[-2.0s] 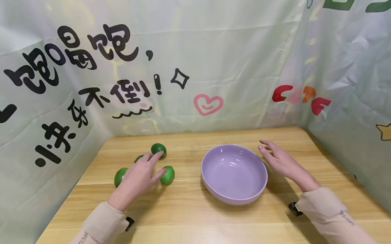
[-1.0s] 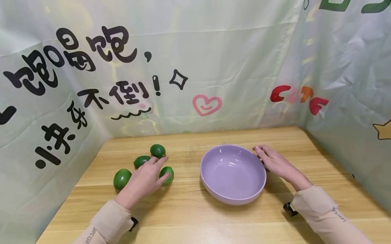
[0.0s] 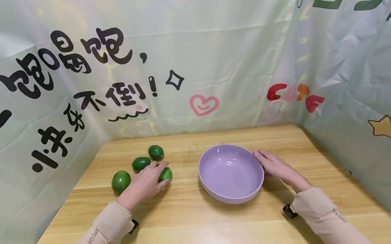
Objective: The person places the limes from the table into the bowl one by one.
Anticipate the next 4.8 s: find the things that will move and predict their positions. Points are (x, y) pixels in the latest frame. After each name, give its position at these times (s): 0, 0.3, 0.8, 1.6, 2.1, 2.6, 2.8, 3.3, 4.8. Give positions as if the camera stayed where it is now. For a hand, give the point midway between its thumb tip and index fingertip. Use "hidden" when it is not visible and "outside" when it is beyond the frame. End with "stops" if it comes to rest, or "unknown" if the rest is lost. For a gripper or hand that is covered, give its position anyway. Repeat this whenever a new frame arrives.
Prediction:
bright green lime: (164, 176) (164, 176) (165, 176) (165, 176) (164, 173) (161, 167) (164, 165) (174, 157) (210, 158)
left hand: (171, 172) (171, 173) (172, 174) (173, 174) (171, 173) (169, 166) (171, 165) (181, 158) (218, 160)

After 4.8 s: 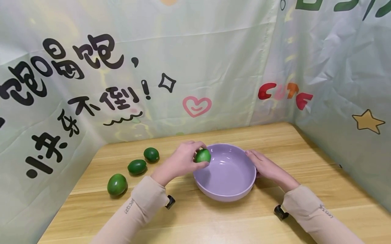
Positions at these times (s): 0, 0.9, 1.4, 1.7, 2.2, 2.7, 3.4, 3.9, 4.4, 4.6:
bright green lime: (203, 157) (215, 176) (216, 180) stops
left hand: (211, 159) (223, 178) (223, 183) (223, 184) (222, 180) (214, 171) (196, 160) (176, 155) (152, 155) (144, 159)

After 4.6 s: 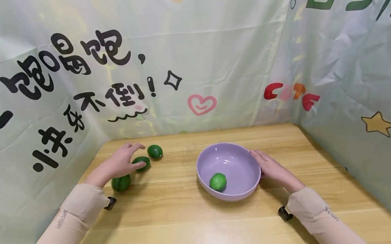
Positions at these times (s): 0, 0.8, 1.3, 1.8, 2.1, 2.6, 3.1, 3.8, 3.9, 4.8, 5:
large green lime: (121, 181) (121, 181) (121, 181) (123, 181) (123, 181) (123, 181) (123, 181) (122, 177) (122, 176) (126, 169) (128, 167)
left hand: (148, 157) (138, 169) (135, 175) (133, 180) (132, 181) (131, 183) (130, 183) (130, 180) (130, 179) (134, 173) (136, 171)

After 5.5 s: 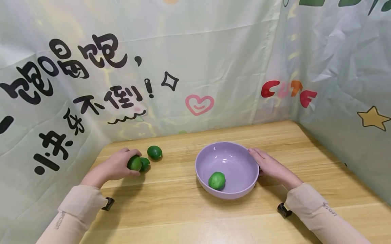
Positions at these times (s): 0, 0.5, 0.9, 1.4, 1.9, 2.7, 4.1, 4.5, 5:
large green lime: (134, 163) (143, 158) (153, 154) (163, 151) (175, 148) (190, 147) (213, 154) (216, 157) (216, 161)
left hand: (143, 167) (152, 162) (161, 158) (173, 154) (184, 153) (198, 152) (221, 159) (223, 161) (222, 166)

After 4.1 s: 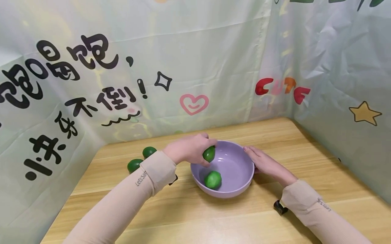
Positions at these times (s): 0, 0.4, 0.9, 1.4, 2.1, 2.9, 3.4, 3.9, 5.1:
large green lime: (208, 153) (211, 156) (212, 161) (211, 164) (211, 167) (209, 168) (208, 168) stops
left hand: (216, 158) (218, 161) (217, 166) (216, 168) (217, 170) (214, 173) (214, 172) (213, 169) (193, 151)

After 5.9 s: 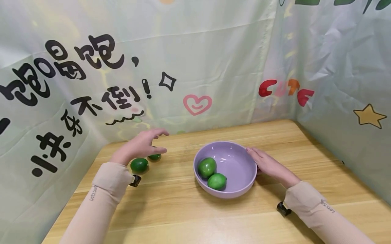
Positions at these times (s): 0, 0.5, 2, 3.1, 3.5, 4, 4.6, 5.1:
left hand: (171, 143) (159, 146) (149, 163) stops

